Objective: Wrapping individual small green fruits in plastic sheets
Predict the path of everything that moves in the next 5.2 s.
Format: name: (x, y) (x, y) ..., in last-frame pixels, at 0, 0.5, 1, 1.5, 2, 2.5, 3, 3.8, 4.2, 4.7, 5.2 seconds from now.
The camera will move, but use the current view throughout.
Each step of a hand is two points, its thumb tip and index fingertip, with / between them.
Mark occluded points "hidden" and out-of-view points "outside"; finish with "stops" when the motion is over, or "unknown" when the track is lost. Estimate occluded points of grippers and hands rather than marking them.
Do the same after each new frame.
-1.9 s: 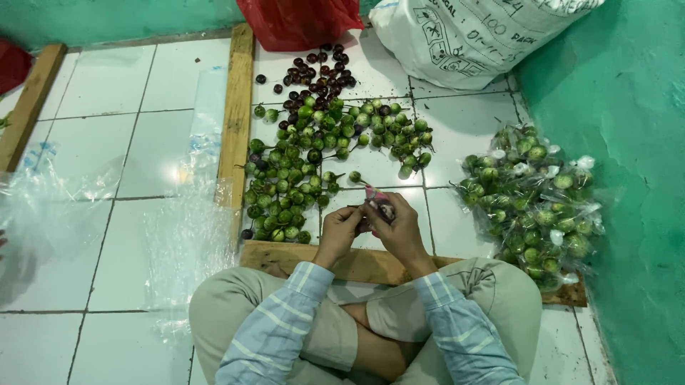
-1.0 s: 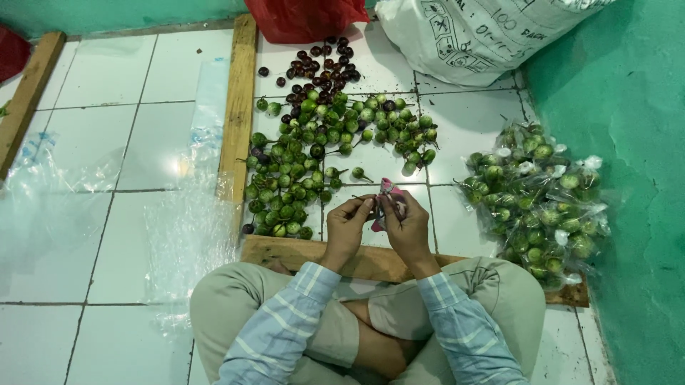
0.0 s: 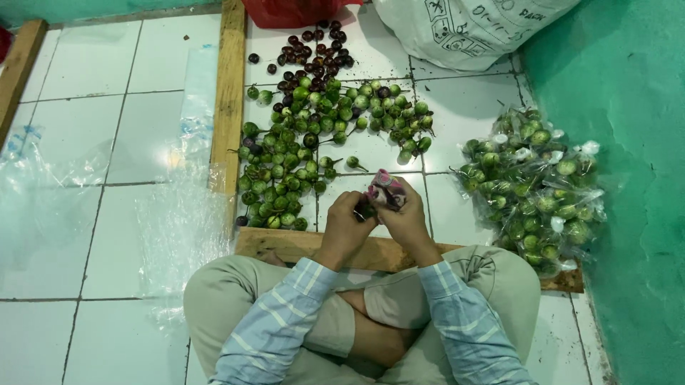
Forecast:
pink patterned cloth: (385, 190) (375, 187) (400, 181) (378, 191) (379, 190) (393, 184) (369, 192) (367, 194) (394, 186) (413, 181) (447, 171)
small round green eggplant: (365, 211) (368, 201) (372, 191) (372, 195) (372, 198) (373, 201) hidden hidden (359, 208) (372, 222) (375, 223)
left hand: (375, 216)/(368, 204) (366, 200)/(365, 184) (364, 196)/(368, 182) (362, 195)/(368, 188) (365, 195)/(367, 184) (382, 209)/(372, 187) (362, 202)/(367, 197) (362, 198)/(360, 200) (362, 203)/(353, 202) (374, 226)/(369, 216) (379, 229)/(373, 223)
right hand: (368, 198)/(374, 186) (362, 201)/(371, 177) (402, 176)/(396, 182) (375, 198)/(377, 184) (370, 192)/(374, 186) (373, 188)/(379, 186) (360, 201)/(368, 184) (357, 207)/(366, 186) (387, 186)/(397, 194) (405, 177)/(411, 175) (451, 161)/(443, 170)

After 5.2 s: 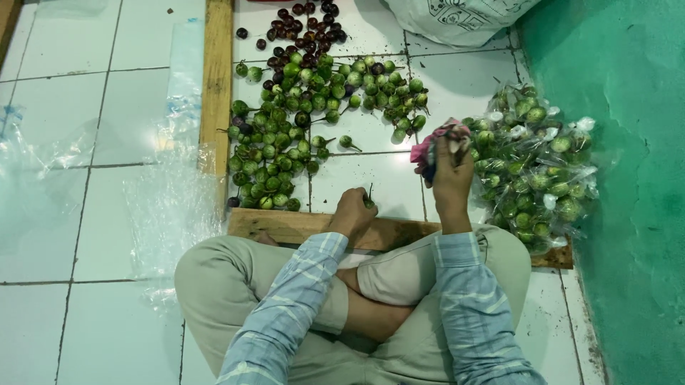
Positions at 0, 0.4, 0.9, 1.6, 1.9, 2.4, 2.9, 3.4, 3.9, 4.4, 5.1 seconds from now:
pink patterned cloth: (440, 147) (447, 148) (438, 147) (409, 151) (402, 151) (393, 159) (385, 164) (369, 174) (364, 179) (365, 177) (374, 167)
small round green eggplant: hidden hidden hidden hidden hidden (368, 171) (356, 173) (357, 185) hidden hidden (354, 188)
left hand: (372, 209)/(366, 204) (379, 210)/(366, 204) (376, 191)/(358, 191) (331, 159)/(317, 155) (333, 153)/(321, 148) (376, 174)/(380, 154) (343, 172)/(350, 170) (351, 179)/(356, 182) (351, 179)/(353, 172) (355, 179)/(356, 176) (362, 194)/(356, 183)
right hand: (444, 137)/(436, 146) (473, 133)/(449, 149) (460, 133)/(442, 147) (426, 138)/(409, 149) (418, 136)/(403, 148) (378, 159)/(383, 158) (391, 161)/(386, 169) (357, 173)/(360, 180) (350, 178)/(352, 180) (357, 172)/(358, 181) (355, 177)/(364, 167)

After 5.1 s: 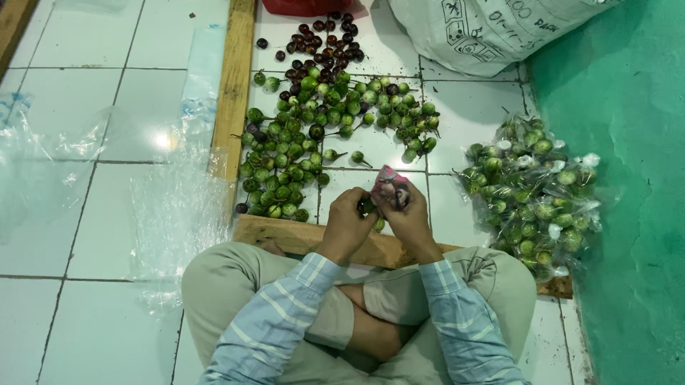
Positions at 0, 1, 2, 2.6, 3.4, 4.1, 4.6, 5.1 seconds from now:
pink patterned cloth: (390, 187) (401, 188) (388, 191) (429, 180) (419, 182) (422, 176) (427, 167) (392, 193)
small round green eggplant: (366, 205) (372, 193) hidden (367, 203) (367, 222) stops
small round green eggplant: (358, 156) (358, 156) (358, 156) (358, 156) (358, 156) (360, 158) (379, 160) (378, 173)
left hand: (374, 212)/(369, 200) (362, 187)/(369, 186) (370, 198)/(375, 198) (369, 204)/(365, 197) (369, 218)/(360, 215) (358, 176)/(365, 157) (375, 155)/(377, 154) (371, 196)/(374, 197)
right hand: (370, 195)/(380, 186) (406, 177)/(397, 184) (367, 197)/(375, 193) (422, 173)/(426, 179) (409, 176)/(413, 179) (416, 172)/(419, 173) (431, 158)/(423, 163) (385, 194)/(381, 189)

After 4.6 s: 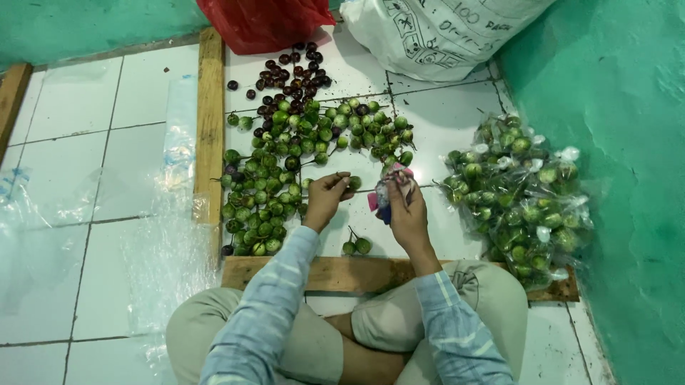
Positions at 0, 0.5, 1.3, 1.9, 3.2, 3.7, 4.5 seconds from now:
pink patterned cloth: (391, 189) (355, 226) (356, 221) (341, 230) (375, 212) (343, 227) (343, 229)
small round green eggplant: (354, 183) (352, 197) (348, 225) hidden (345, 224) stops
left hand: (348, 179)/(351, 178) (343, 225)/(347, 225) (345, 221)/(344, 228) (339, 219)/(341, 228) (343, 230)/(345, 213) (341, 221)/(346, 222) (337, 219)/(341, 220)
right hand: (393, 180)/(388, 185) (349, 224)/(344, 220) (359, 214)/(355, 216) (343, 226)/(340, 214) (364, 207)/(371, 211) (339, 226)/(340, 218) (337, 217)/(344, 226)

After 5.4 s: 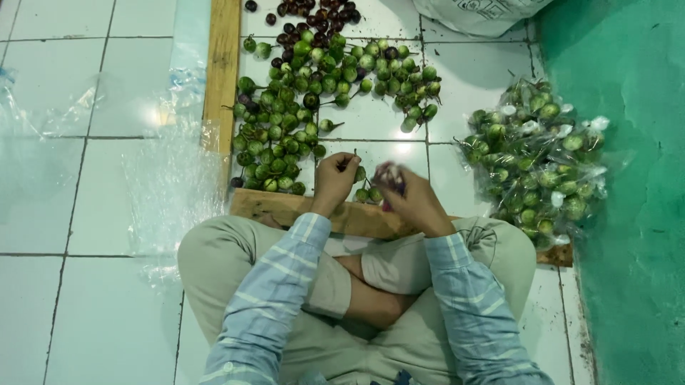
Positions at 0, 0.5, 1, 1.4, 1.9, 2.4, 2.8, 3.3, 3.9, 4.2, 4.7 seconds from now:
pink patterned cloth: (389, 182) (359, 225) (358, 228) (357, 236) (366, 244) stops
small clear plastic bag: hidden hidden hidden hidden hidden hidden (180, 185) (188, 152) (355, 167) (347, 156) (345, 147)
left hand: (355, 158)/(359, 160) (360, 180)/(361, 181) (352, 178)/(354, 179) (353, 188)/(348, 182) (349, 230)/(345, 234) (273, 229)/(272, 226) (231, 182)/(217, 183) (207, 168)/(210, 168) (363, 167)/(356, 159) (342, 161)/(345, 159) (327, 152)/(332, 146)
right hand: (372, 190)/(385, 185) (368, 246)/(366, 217) (362, 248)/(370, 215) (367, 253)/(369, 225) (398, 255)/(402, 262) (360, 279)/(363, 268) (348, 213)/(350, 201) (356, 198)/(355, 192) (359, 163)/(356, 164) (363, 159)/(356, 167) (357, 171)/(367, 154)

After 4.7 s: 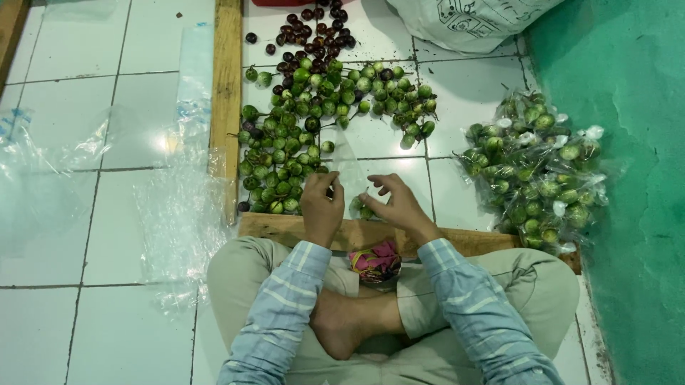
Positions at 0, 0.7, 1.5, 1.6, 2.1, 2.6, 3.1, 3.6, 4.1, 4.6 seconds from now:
small round green eggplant: (375, 214) (372, 210) (392, 196) (390, 196) (375, 193) (368, 184) (345, 192) hidden hidden hidden
small round green eggplant: (365, 213) hidden hidden (374, 194) hidden hidden hidden hidden hidden hidden
small round green eggplant: (358, 204) (358, 204) (358, 204) (358, 204) (358, 204) (358, 204) (358, 204) (367, 186) (354, 180) (352, 195)
small clear plastic bag: (349, 173) (358, 174) (374, 189) (377, 190) (375, 190) (366, 192) (346, 185) (349, 192) stops
left hand: (331, 179)/(336, 174) (345, 179)/(347, 174) (369, 176)/(374, 170) (370, 176)/(376, 173) (369, 177)/(376, 171) (358, 191)/(364, 179) (327, 170)/(334, 163) (339, 172)/(341, 164) (341, 170)/(346, 165) (344, 173)/(349, 167)
right hand: (362, 197)/(371, 179) (362, 217)/(374, 210) (374, 183)/(379, 172) (385, 175)/(382, 170) (383, 177)/(368, 175) (375, 179)/(371, 171) (368, 184)/(367, 172) (362, 192)/(369, 183) (356, 191)/(355, 167) (367, 182)/(363, 177)

